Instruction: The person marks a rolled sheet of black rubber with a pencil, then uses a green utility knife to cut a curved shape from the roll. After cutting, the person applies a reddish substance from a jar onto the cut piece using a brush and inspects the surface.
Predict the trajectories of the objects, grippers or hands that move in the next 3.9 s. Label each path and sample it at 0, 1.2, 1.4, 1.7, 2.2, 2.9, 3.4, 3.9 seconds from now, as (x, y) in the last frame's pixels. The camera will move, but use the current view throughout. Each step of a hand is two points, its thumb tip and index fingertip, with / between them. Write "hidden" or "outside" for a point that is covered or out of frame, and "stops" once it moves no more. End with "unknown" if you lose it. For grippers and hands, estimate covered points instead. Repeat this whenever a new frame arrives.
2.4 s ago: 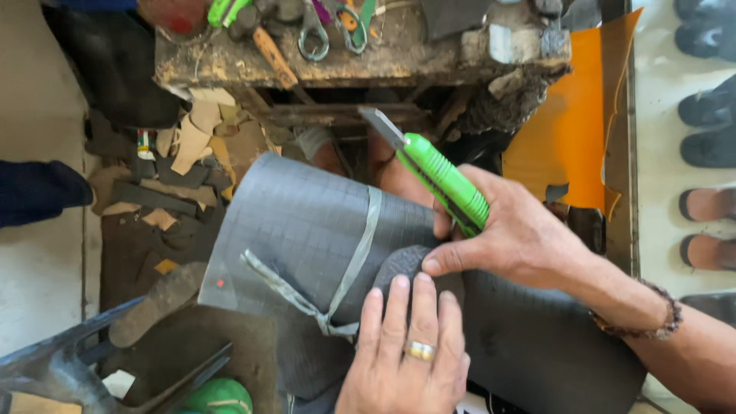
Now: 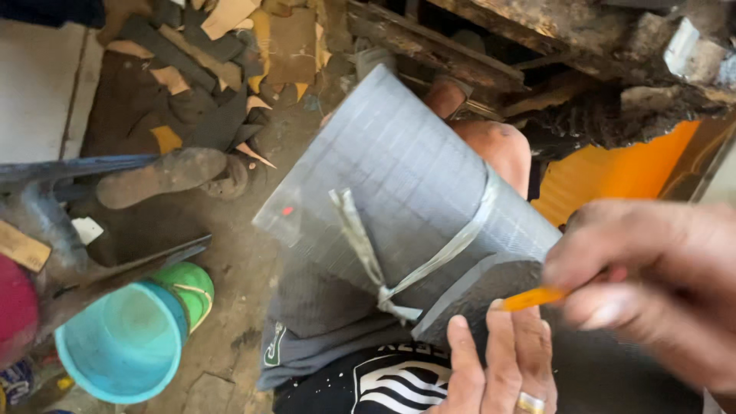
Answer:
rolled black rubber sheet tied with string: (460, 253) (471, 269) (474, 274) (486, 268) (497, 273) (521, 286) (522, 282) (500, 291)
black textured heel template: (483, 308) (478, 316) (497, 310) (495, 308) (506, 314) (526, 314) (522, 313) (516, 309)
orange pencil: (546, 296) (501, 289) (529, 265) (580, 268) (600, 328) (657, 402) (601, 305) (650, 399)
left hand: (548, 330)/(529, 300) (551, 365)/(546, 323) (547, 358)/(547, 324) (550, 338)/(546, 321) (549, 380)/(550, 326) (552, 399)/(561, 327) (553, 392)/(559, 326) (559, 382)/(565, 325)
right hand: (599, 315)/(583, 284) (509, 299)/(508, 271) (552, 270)/(544, 251) (605, 283)/(603, 265) (607, 360)/(614, 342) outside (615, 337)/(615, 320) (668, 399)/(667, 404)

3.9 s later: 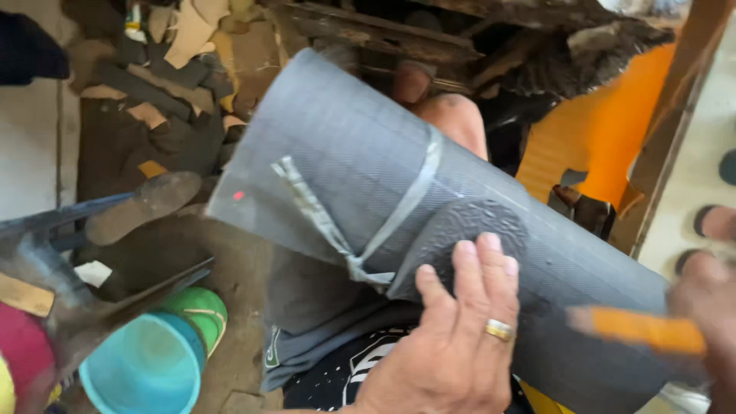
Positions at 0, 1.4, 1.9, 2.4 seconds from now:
rolled black rubber sheet tied with string: (443, 236) (431, 225) (430, 218) (450, 224)
orange pencil: (644, 329) (527, 192) (527, 323) (690, 301)
left hand: (506, 311)/(509, 256) (495, 287)/(501, 254) (494, 291)/(499, 252) (505, 299)/(510, 250)
right hand: (660, 326)/(662, 331) (547, 185)/(546, 177) (540, 354)/(532, 345) (711, 258)/(698, 278)

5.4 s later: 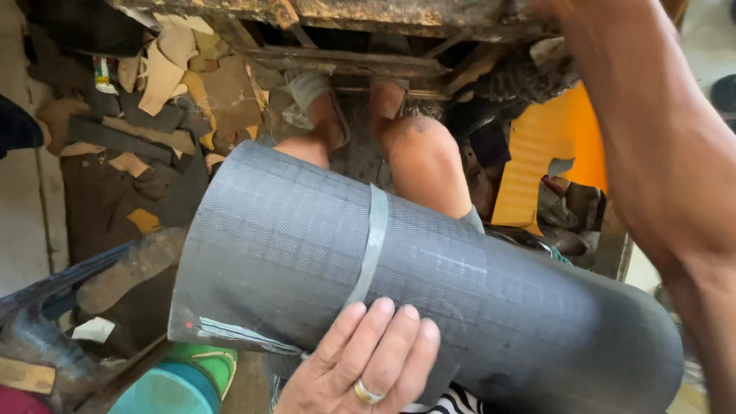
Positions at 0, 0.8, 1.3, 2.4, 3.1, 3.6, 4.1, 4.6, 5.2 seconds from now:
rolled black rubber sheet tied with string: (425, 287) (444, 322) (433, 322) (406, 319) (399, 319) (404, 318) (406, 316) (401, 320) (410, 318)
green utility knife: hidden (692, 321) (606, 290) (530, 305) (513, 297) (528, 303) (542, 314) (563, 325) (691, 317)
left hand: (425, 342)/(432, 330) outside/(426, 316) outside/(409, 335) (398, 373)/(399, 362) (394, 374)/(396, 360) (403, 379)/(406, 364) (406, 378)/(408, 367) (403, 375)/(408, 369) outside/(404, 363)
right hand: (581, 1)/outside outside/(638, 266) (596, 344)/(594, 249) (530, 334)/(514, 273) (522, 333)/(475, 254) (540, 333)/(487, 266) (562, 341)/(510, 271) (583, 349)/(535, 283) (676, 365)/(678, 289)

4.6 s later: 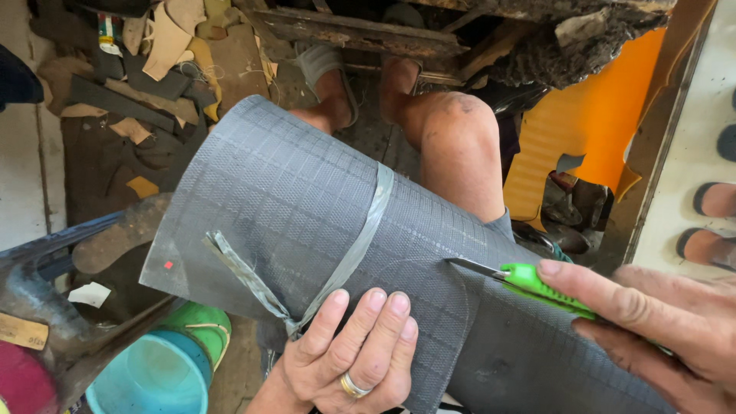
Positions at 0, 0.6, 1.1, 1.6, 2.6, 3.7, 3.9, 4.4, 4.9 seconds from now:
rolled black rubber sheet tied with string: (408, 282) (418, 279) (414, 281) (414, 273) (416, 273) (395, 258) (398, 256) (401, 257) (407, 256)
green utility knife: (575, 299) (700, 308) (627, 314) (634, 288) (675, 138) (545, 75) (555, 74) (545, 55) (538, 25)
left hand: (407, 337)/(412, 331) (428, 399)/(409, 324) (403, 330)/(409, 322) (416, 335)/(412, 307) (459, 377)/(411, 298) (448, 366)/(401, 287) (446, 363)/(401, 285) (450, 366)/(405, 293) (444, 368)/(401, 296)
right hand: (594, 325)/(549, 254) (680, 355)/(690, 280) (639, 356)/(633, 279) unknown

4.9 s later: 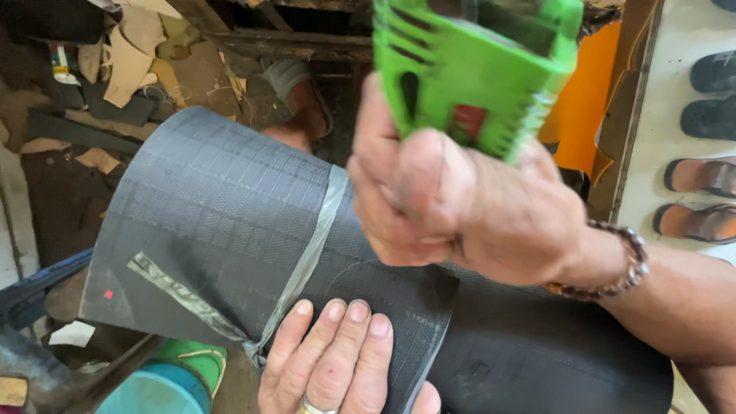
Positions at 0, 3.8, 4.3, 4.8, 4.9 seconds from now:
rolled black rubber sheet tied with string: (385, 282) (467, 237) (473, 223) (470, 227) (475, 231)
green utility knife: (466, 103) hidden (676, 274) (676, 312) (676, 329)
left hand: (431, 394)/(382, 324) (517, 285)/(468, 246) (395, 285)/(347, 209) (431, 303)/(371, 219) (435, 308)/(382, 222)

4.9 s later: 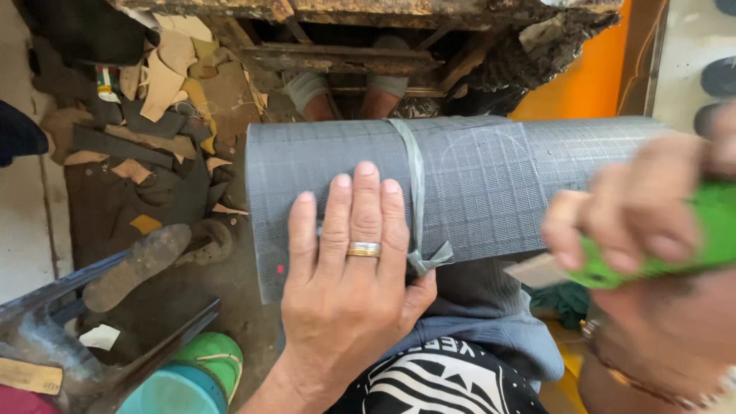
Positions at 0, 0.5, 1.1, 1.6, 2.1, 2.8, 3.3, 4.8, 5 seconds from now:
rolled black rubber sheet tied with string: (471, 192) (476, 202) (478, 202) (473, 182) (459, 168) (459, 170) (472, 161) (401, 255) (408, 243)
green utility knife: (644, 247) (629, 175) (628, 182) (591, 154) (532, 81) (493, 34) outside (490, 168) (497, 173)
left hand: (438, 265)/(389, 188) (419, 264)/(410, 200) (397, 262)/(410, 191) (397, 263)/(396, 181) (388, 259)/(383, 175) (380, 249)/(374, 172) (377, 245)/(374, 166) (167, 224)/(176, 180) (280, 365)/(324, 350)
right hand: outside/(703, 240) (569, 183)/(554, 180) (561, 189)/(550, 185) (506, 148)/(512, 155) (434, 90)/(459, 135) (387, 42)/(416, 78) outside/(406, 64) (455, 215)/(465, 182) (459, 213)/(466, 187)

